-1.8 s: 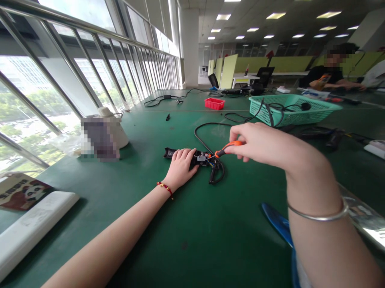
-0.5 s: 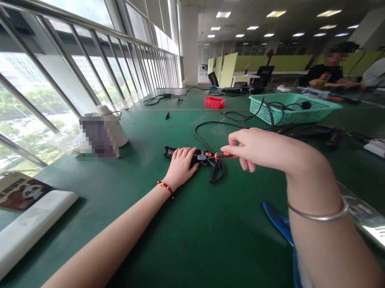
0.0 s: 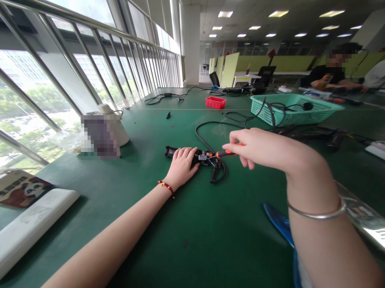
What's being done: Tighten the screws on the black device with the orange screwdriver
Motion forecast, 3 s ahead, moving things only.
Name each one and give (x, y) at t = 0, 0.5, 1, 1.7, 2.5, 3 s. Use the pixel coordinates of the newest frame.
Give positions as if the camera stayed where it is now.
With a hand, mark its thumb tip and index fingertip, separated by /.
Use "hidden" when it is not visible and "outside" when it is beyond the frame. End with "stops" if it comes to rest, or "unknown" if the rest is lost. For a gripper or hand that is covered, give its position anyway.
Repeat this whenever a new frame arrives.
orange and black screwdriver: (226, 153) (226, 153) (226, 152) (221, 147) (228, 142) (222, 138)
right hand: (228, 148)/(236, 156) (227, 151)/(236, 158) (227, 152)/(234, 159) (221, 149)/(224, 149) (231, 142)/(228, 142) (226, 138)/(221, 138)

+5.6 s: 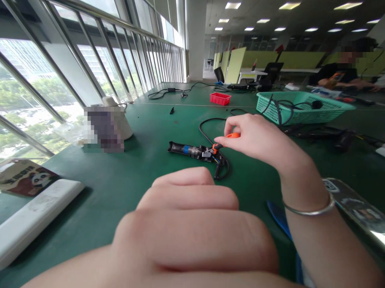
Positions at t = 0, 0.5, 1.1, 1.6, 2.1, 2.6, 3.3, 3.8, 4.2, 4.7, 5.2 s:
right hand: (219, 140)/(228, 142) (218, 136)/(224, 135) (217, 140)/(231, 141) (218, 139)/(225, 141) (219, 135)/(223, 135) (217, 137)/(217, 129) (218, 141)/(220, 138) (216, 140)/(221, 140) (218, 140)/(220, 139) (215, 138)/(218, 137) (217, 139)/(220, 133)

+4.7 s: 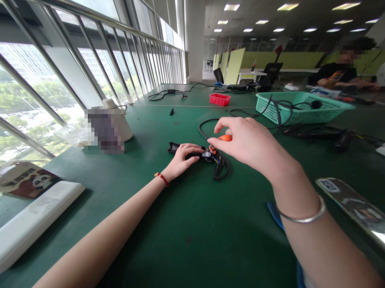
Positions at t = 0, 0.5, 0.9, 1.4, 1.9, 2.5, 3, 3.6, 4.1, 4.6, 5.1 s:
orange and black screwdriver: (220, 142) (219, 137) (215, 137) (214, 135) (213, 138) (228, 160) (227, 165) (239, 163) (234, 168) (236, 164) (236, 169)
left hand: (199, 157)/(204, 153) (199, 157)/(204, 153) (199, 157)/(204, 153) (199, 157)/(204, 154) (199, 157)/(203, 153) (201, 159)/(200, 152) (197, 160)/(195, 146) (195, 161)/(198, 154) stops
right hand: (213, 139)/(217, 137) (216, 139)/(219, 133) (216, 142)/(215, 139) (217, 137)/(213, 137) (211, 142)/(211, 140) (226, 159)/(224, 161) (224, 167)/(223, 165) (238, 166)/(240, 156) (233, 172)/(234, 160) (235, 169)/(243, 154) (233, 169)/(240, 157)

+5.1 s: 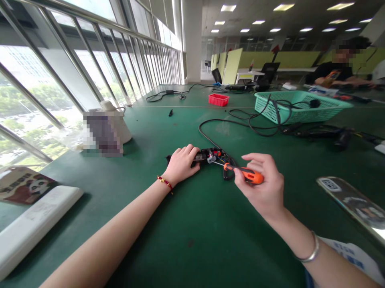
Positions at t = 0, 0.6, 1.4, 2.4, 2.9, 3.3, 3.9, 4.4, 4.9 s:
orange and black screwdriver: (239, 172) (237, 168) (236, 174) (234, 169) (241, 172) (243, 170) (239, 161) (235, 161) (235, 167)
black corded device: (197, 157) (196, 157) (196, 157) (196, 157) (196, 157) (196, 157) (192, 154) stops
left hand: (197, 163)/(199, 154) (197, 163)/(198, 154) (197, 163)/(198, 154) (197, 163)/(198, 155) (197, 163)/(197, 155) (197, 163)/(197, 154) (193, 159)/(194, 151) stops
right hand: (236, 172)/(243, 160) (235, 172)/(242, 160) (233, 174)/(234, 170) (232, 175)/(234, 165) (241, 169)/(239, 174) (243, 165)/(242, 170) (241, 162)/(242, 160) (239, 167)/(245, 158) (237, 167)/(238, 163)

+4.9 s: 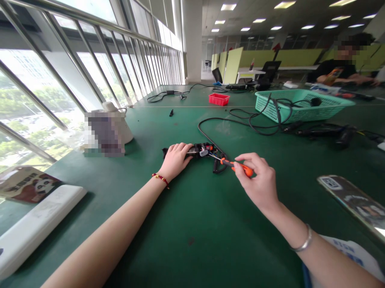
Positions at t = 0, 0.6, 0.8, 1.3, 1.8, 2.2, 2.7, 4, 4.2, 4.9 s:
orange and black screwdriver: (233, 166) (231, 161) (230, 168) (231, 163) (229, 162) (230, 167) (231, 160) (229, 164) (219, 175) (207, 192)
black corded device: (191, 150) (190, 151) (190, 151) (191, 151) (190, 151) (190, 151) (190, 151) (191, 151) (190, 152) (135, 157)
left hand: (191, 156)/(193, 147) (191, 156)/(193, 147) (191, 156)/(193, 148) (191, 156)/(193, 148) (190, 157)/(193, 148) (190, 157)/(192, 148) (191, 156)/(193, 148) (191, 156)/(192, 149) (190, 157)/(190, 151) (145, 162)/(136, 164)
right hand: (235, 165)/(237, 161) (233, 167)/(238, 155) (231, 168)/(231, 163) (232, 167)/(237, 157) (231, 168)/(237, 154) (232, 168)/(235, 158) (233, 166)/(238, 155) (229, 170)/(230, 156) (217, 184)/(211, 175) (212, 202)/(204, 199)

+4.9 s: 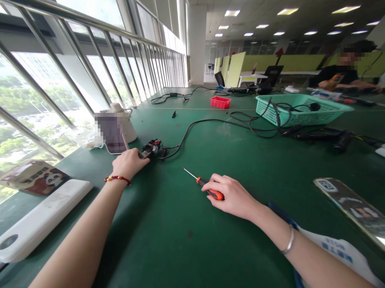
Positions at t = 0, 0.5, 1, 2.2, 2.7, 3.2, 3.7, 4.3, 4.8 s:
orange and black screwdriver: (206, 186) (207, 185) (217, 167) (210, 174) (220, 158) (223, 158) (222, 158) (228, 154) (229, 156)
black corded device: (141, 154) (124, 154) (165, 152) (198, 165) (203, 156) (202, 156) (199, 156) (203, 155) (203, 156)
left hand: (150, 158)/(142, 160) (133, 151)/(127, 148) (167, 154)/(168, 149) (155, 155)/(161, 153) (175, 166)/(181, 166) (188, 171)/(194, 172) (191, 168)/(196, 167) (209, 158)/(207, 154) (211, 157)/(211, 156)
right hand: (210, 196)/(203, 193) (212, 195)/(205, 192) (222, 179)/(215, 175) (217, 185)/(204, 175) (225, 165)/(220, 154) (231, 157)/(229, 156) (231, 157)/(228, 157) (234, 155)/(233, 151) (234, 154)/(230, 153)

